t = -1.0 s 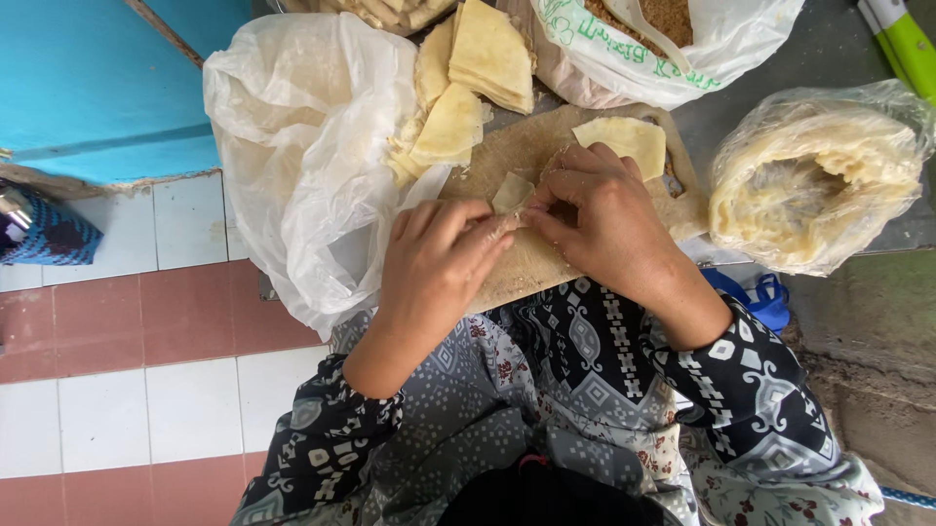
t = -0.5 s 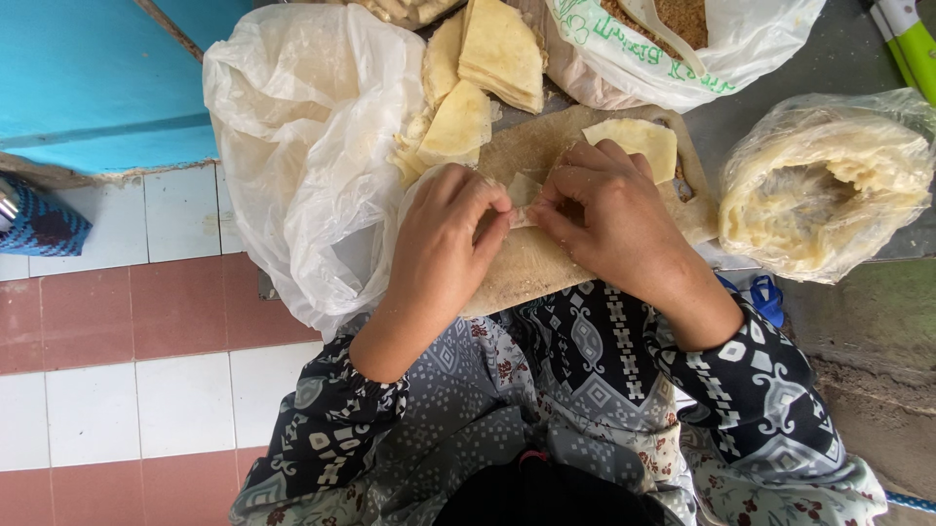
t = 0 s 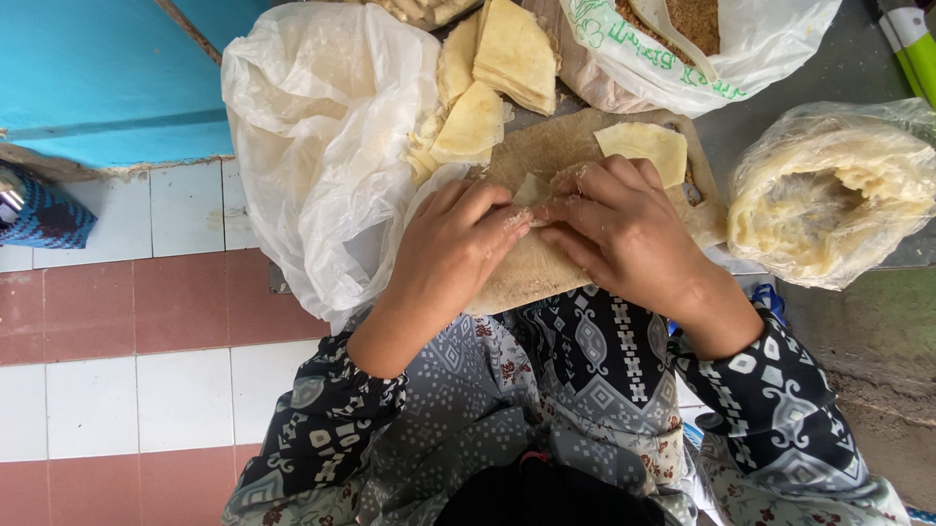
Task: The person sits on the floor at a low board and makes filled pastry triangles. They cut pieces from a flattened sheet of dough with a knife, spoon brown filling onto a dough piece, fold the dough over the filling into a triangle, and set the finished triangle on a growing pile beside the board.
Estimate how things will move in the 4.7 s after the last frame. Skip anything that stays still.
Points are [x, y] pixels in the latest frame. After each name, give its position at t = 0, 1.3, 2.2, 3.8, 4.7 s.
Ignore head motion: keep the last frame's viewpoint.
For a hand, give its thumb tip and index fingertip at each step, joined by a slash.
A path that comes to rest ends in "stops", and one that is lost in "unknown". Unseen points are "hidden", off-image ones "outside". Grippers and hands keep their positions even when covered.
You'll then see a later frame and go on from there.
flat pale yellow dough piece: [646, 149] [646, 149] [646, 149] [646, 149] [628, 164]
left hand: [521, 234]/[520, 217] [521, 220]/[515, 206] [517, 208]/[513, 187] [352, 168]/[305, 130] [584, 209]/[580, 180]
right hand: [553, 237]/[546, 214] [547, 212]/[548, 166] [542, 209]/[544, 154] [725, 46]/outside [638, 167]/[682, 81]

